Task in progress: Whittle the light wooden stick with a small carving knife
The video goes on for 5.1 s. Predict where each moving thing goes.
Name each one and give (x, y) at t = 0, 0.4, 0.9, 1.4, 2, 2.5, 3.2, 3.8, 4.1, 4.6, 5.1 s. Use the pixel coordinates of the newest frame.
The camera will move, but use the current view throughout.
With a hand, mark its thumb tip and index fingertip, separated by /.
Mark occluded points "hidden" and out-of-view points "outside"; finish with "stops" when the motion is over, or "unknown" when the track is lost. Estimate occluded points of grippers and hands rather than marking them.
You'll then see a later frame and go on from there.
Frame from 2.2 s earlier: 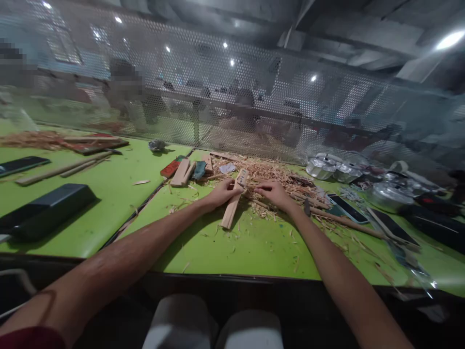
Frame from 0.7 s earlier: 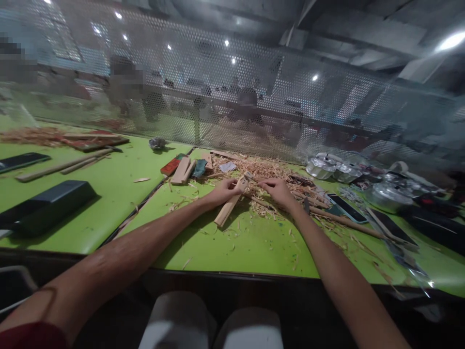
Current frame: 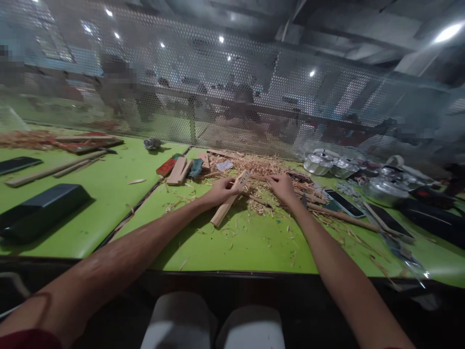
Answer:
small carving knife: (271, 177) (258, 178) (254, 180) (258, 178) (254, 177) (276, 174) (252, 178) (255, 176) (274, 177) (252, 181) (253, 178)
left hand: (242, 192)/(242, 186) (242, 187)/(239, 179) (239, 189)/(235, 181) (239, 189)/(240, 179) (239, 193)/(242, 176) (241, 197)/(246, 177) (240, 194)/(243, 177) (239, 194)/(243, 176) (239, 196)/(245, 175) (240, 192)/(244, 181) (239, 192)/(244, 184)
right hand: (264, 176)/(262, 179) (253, 181)/(253, 177) (252, 184)/(250, 182) (255, 178)/(251, 180) (253, 180)/(249, 180) (271, 172)/(267, 172) (253, 180)/(248, 179) (257, 179)/(254, 177) (273, 175)/(271, 175) (252, 181)/(248, 181) (253, 181)/(250, 179)

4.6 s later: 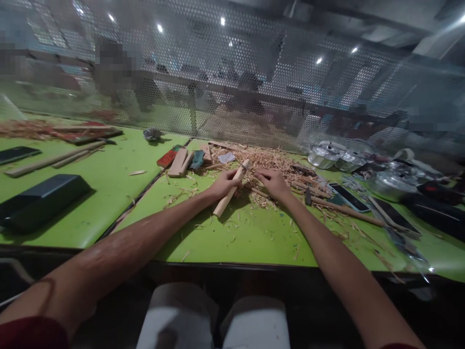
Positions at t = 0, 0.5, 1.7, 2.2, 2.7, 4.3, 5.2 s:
left hand: (242, 185)/(248, 174) (242, 185)/(247, 177) (240, 186)/(244, 166) (242, 186)/(242, 166) (242, 188)/(242, 168) (241, 190)/(242, 182) (242, 190)/(244, 181)
right hand: (255, 174)/(251, 173) (256, 173)/(253, 172) (263, 171)/(261, 169) (258, 173)/(253, 172) (260, 172)/(256, 171) (256, 173)/(258, 176) (258, 174)/(257, 175)

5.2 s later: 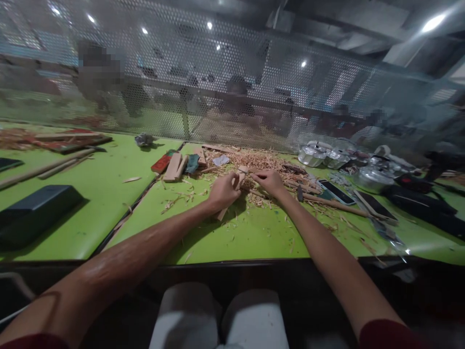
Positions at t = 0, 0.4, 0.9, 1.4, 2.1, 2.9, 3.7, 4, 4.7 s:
light wooden stick: (232, 194) (233, 193) (234, 194) (235, 191) (235, 190) (232, 189) (232, 189) (231, 189) (228, 185)
small carving knife: (254, 174) (254, 173) (259, 171) (252, 174) (267, 168) hidden (251, 173) (251, 175) (245, 174)
left hand: (237, 190)/(239, 182) (238, 190)/(239, 183) (243, 191)/(242, 180) (242, 189)/(241, 180) (243, 187)/(241, 176) (240, 187)/(240, 177) (241, 187)/(241, 177) (241, 187)/(240, 178) (235, 181)/(234, 173)
right hand: (252, 175)/(252, 176) (251, 174)/(252, 175) (257, 169)/(256, 174) (252, 173)/(252, 175) (260, 165)/(260, 175) unknown

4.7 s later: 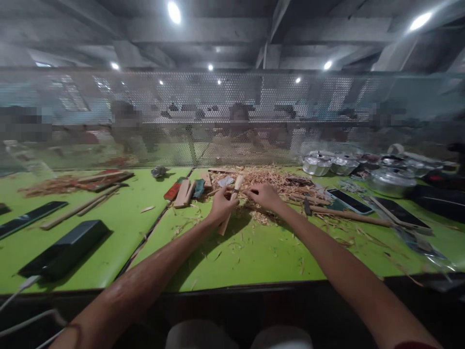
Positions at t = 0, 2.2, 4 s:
small carving knife: (246, 192) (251, 190) (259, 183)
right hand: (242, 188)/(252, 198) (252, 190)/(248, 193) (254, 187)/(253, 186)

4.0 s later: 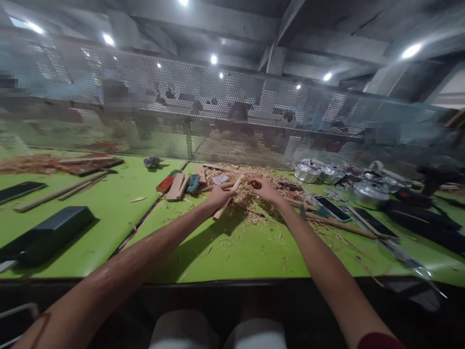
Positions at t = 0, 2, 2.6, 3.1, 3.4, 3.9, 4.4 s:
light wooden stick: (228, 198) (228, 199) (234, 202) (237, 204) (234, 206) stops
small carving knife: (254, 185) (248, 179) (254, 190) (258, 187) (265, 188) stops
left hand: (238, 194)/(236, 184) (239, 200)/(242, 184) (242, 202)/(244, 183) (244, 207)/(249, 186) (242, 204)/(244, 184) (247, 201)/(248, 189) (246, 201)/(247, 192)
right hand: (249, 188)/(247, 187) (256, 185)/(256, 184) (255, 191)/(256, 191) (260, 188)/(262, 188) (264, 186)/(266, 188) unknown

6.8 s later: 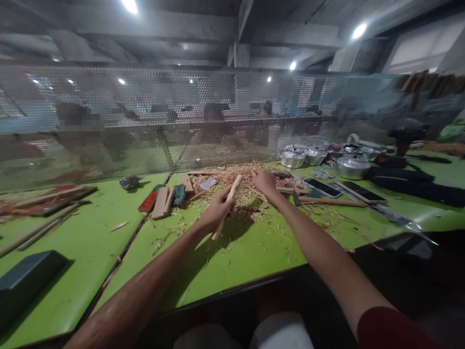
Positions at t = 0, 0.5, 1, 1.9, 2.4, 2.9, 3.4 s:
light wooden stick: (227, 207) (228, 207) (237, 211) (230, 211) (229, 213) (222, 206) (212, 207)
small carving knife: (255, 175) (241, 185) (255, 180) (241, 187) (243, 185) (248, 181) (241, 182)
left hand: (238, 204)/(240, 186) (237, 202)/(239, 192) (248, 207)/(249, 191) (239, 203)/(239, 198) (243, 202)/(237, 200) (228, 196)/(227, 195) (223, 192)/(222, 189)
right hand: (258, 179)/(259, 180) (246, 185)/(245, 186) (258, 181)/(260, 181) (244, 186)/(244, 187) (248, 184)/(246, 185) (247, 183)/(247, 185) (236, 183)/(240, 184)

